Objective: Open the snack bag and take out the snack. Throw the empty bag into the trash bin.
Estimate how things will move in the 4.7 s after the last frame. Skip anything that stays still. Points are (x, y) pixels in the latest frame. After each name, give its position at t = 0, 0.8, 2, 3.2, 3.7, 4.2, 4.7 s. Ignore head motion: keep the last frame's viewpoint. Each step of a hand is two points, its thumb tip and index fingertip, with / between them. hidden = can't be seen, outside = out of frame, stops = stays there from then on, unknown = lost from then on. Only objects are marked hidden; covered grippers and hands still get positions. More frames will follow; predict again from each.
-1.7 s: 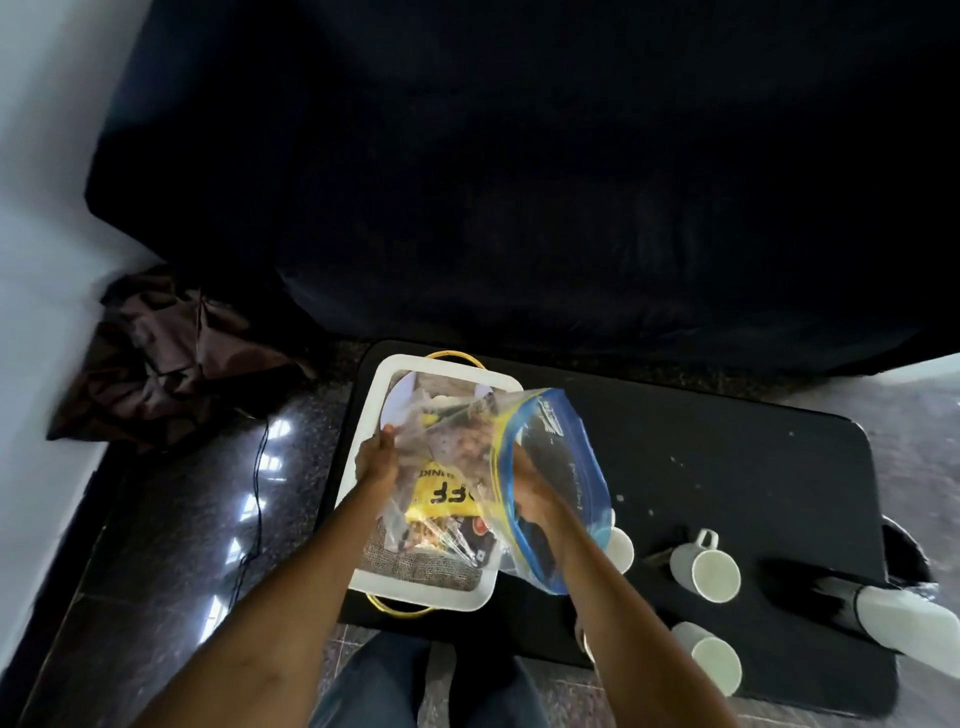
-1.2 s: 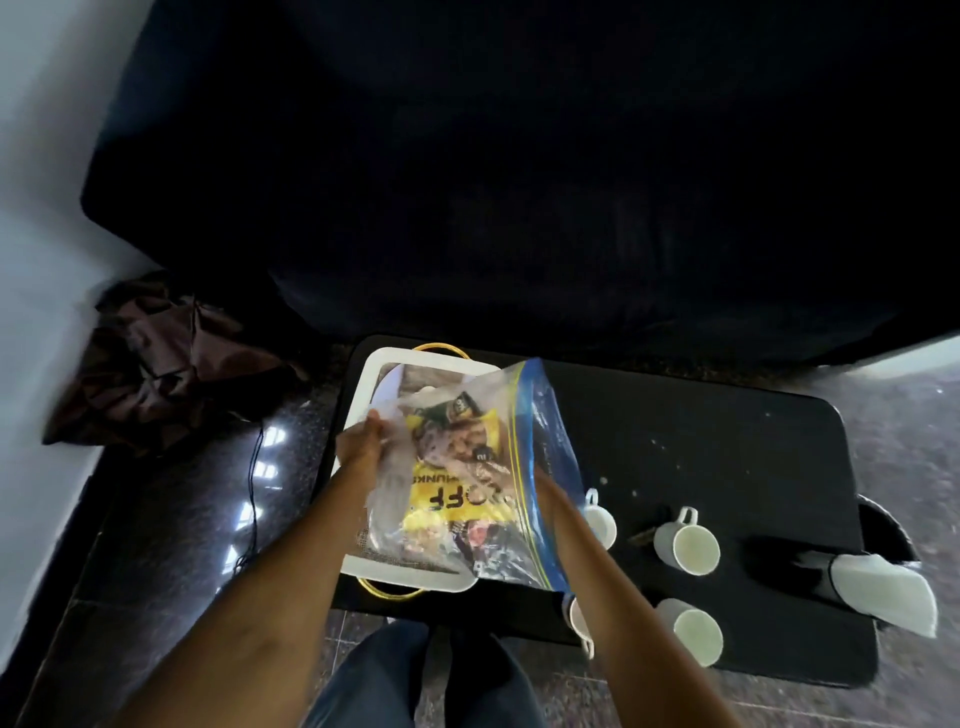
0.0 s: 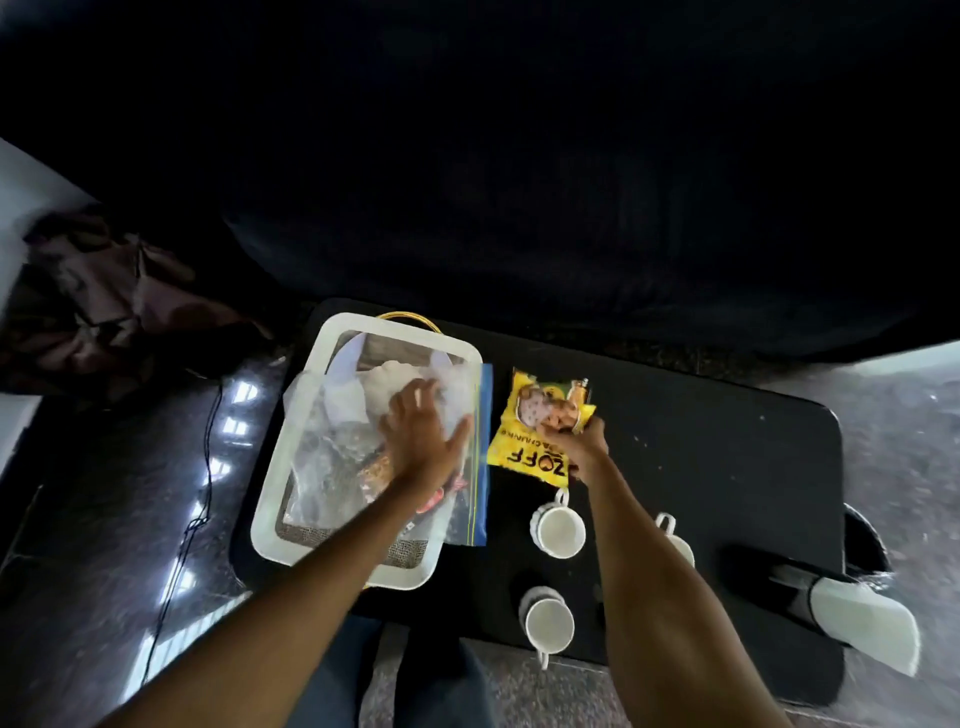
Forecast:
clear zip bag with blue seal: (393, 450) (392, 462) (359, 452) (483, 537) (552, 594) outside outside
brown Mixture snack packet: (402, 480) (396, 468) (494, 462) hidden (524, 460) stops
left hand: (466, 414)/(432, 383) (473, 427)/(437, 429) (313, 457)/(311, 462) (449, 570)/(458, 584) (512, 561)/(517, 526) (944, 667)/outside outside
right hand: (537, 429)/(575, 423) (456, 470)/(449, 476) (503, 447)/(514, 444) (487, 523)/(494, 455) (593, 619)/(586, 550) outside outside

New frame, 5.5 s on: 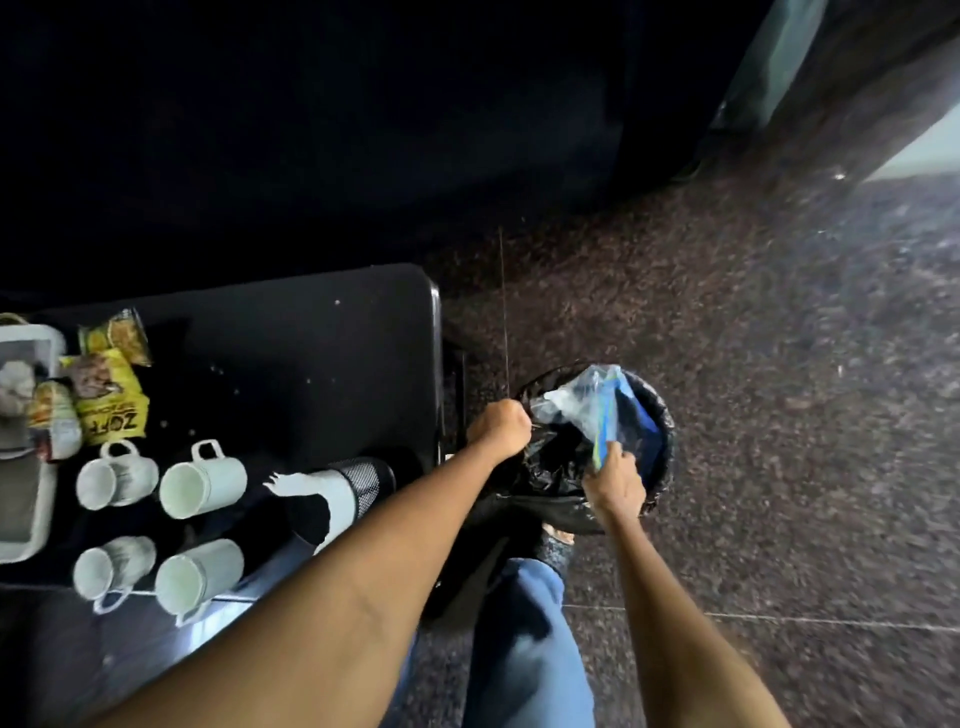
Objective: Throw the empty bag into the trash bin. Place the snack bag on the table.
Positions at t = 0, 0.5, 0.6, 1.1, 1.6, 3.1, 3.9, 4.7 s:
clear zip bag with blue seal: (597, 410) (580, 409) (581, 404) (562, 436) (559, 428) hidden hidden hidden
brown Mixture snack packet: (53, 420) (53, 420) (53, 420) (53, 420) (53, 420) (53, 420) (24, 425) outside
left hand: (520, 422)/(521, 424) (483, 443)/(497, 448) (493, 454)/(506, 459) (549, 455)/(544, 433) (541, 454)/(546, 440) outside outside outside
right hand: (594, 469)/(610, 452) (562, 445)/(572, 424) (576, 430)/(609, 400) (581, 434)/(585, 411) (585, 434)/(584, 428) outside (7, 421)/(32, 433) outside

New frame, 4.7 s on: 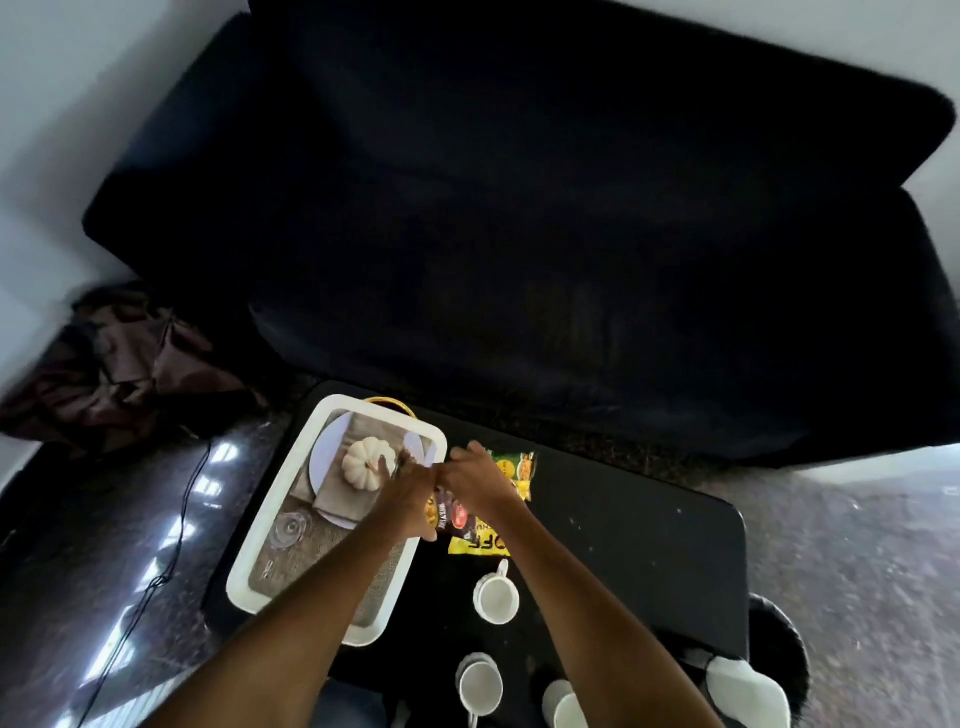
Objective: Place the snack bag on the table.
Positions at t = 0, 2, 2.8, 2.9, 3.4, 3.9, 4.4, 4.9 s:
yellow Zoff soya chunks packet: (486, 521) (422, 480) (454, 488) (451, 480) (460, 504) (437, 516) (401, 510) (387, 543)
brown Mixture snack packet: (447, 510) (414, 510) (439, 493) (438, 490) (439, 512) (417, 524) (445, 518) (487, 508)
green and orange snack packet: (513, 471) (502, 467) (479, 465) (473, 462) hidden hidden hidden hidden
left hand: (433, 527)/(437, 467) (420, 512)/(404, 502) (448, 489)/(440, 482) (454, 487)/(438, 475) (454, 512)/(448, 498) (386, 478)/(419, 505) (431, 498)/(426, 505) (390, 532)/(391, 525)
right hand: (449, 484)/(434, 475) (498, 461)/(496, 468) (468, 466)/(450, 473) (465, 458)/(438, 476) (449, 502)/(441, 498) (436, 508)/(450, 487) (448, 494)/(438, 497) (493, 490)/(509, 487)

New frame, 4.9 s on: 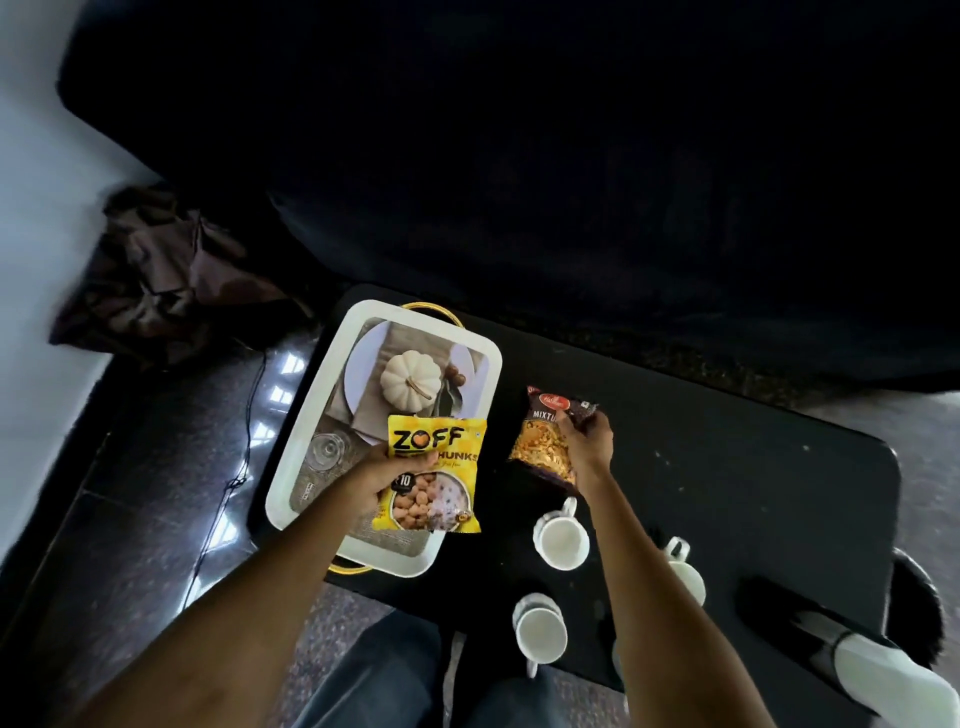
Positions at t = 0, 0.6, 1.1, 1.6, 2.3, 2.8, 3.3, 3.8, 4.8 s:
yellow Zoff soya chunks packet: (430, 474) (445, 459) (443, 459) (550, 451) (647, 461) (645, 452) (713, 469) (713, 469) (667, 459)
brown Mixture snack packet: (550, 437) (536, 414) stops
green and orange snack packet: hidden hidden hidden hidden (523, 474) (530, 473) (646, 462) (770, 509) (780, 506)
left hand: (433, 463)/(433, 455) (453, 452)/(447, 441) (448, 449)/(443, 442) (541, 401)/(561, 436) (549, 507)/(554, 411) (563, 503)/(555, 400) (667, 431)/(621, 440) (742, 489)/(743, 479) (664, 476)/(676, 438)
right hand: (559, 416)/(578, 412) (544, 436)/(536, 377) (540, 405)/(551, 401) (564, 443)/(554, 448) (622, 476)/(643, 425) (610, 464)/(640, 418) (645, 482)/(651, 476) (786, 525)/(783, 493) (770, 530)/(805, 518)

